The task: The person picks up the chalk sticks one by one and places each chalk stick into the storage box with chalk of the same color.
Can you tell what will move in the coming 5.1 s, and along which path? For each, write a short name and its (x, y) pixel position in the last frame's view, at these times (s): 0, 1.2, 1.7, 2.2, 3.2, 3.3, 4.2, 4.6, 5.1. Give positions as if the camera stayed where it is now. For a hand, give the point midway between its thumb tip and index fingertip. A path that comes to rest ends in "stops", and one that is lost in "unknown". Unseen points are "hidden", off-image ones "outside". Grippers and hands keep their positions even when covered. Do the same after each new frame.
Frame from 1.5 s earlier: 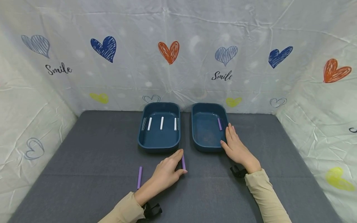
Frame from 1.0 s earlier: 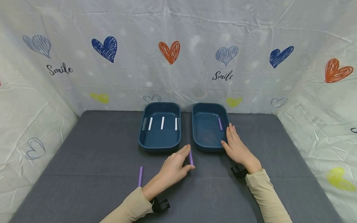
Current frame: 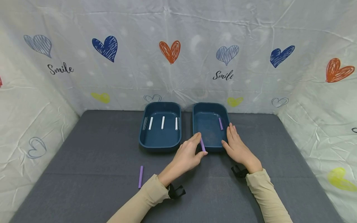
purple chalk stick: (202, 144) (208, 123) (209, 115) (209, 119) (211, 125) stops
left hand: (193, 141) (200, 122) (199, 114) (203, 118) (202, 123) (202, 123) (203, 121) (200, 115) (199, 120)

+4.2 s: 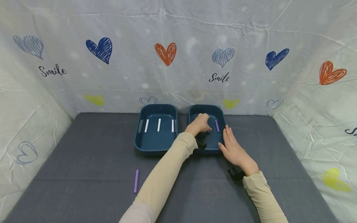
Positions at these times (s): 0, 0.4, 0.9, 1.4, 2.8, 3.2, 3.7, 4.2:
left hand: (200, 123) (197, 117) (195, 122) (182, 131) (131, 175) stops

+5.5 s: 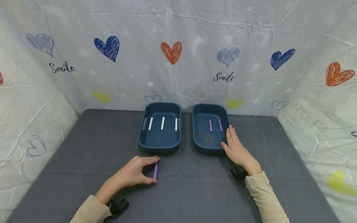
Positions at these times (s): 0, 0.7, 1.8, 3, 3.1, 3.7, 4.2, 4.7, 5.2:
purple chalk stick: (156, 171) (170, 169) (192, 154) (205, 124) (205, 122) (206, 118) (203, 119) hidden hidden
left hand: (150, 167) (164, 165) (185, 151) (197, 123) (197, 121) (198, 119) (195, 120) (193, 124) (192, 127)

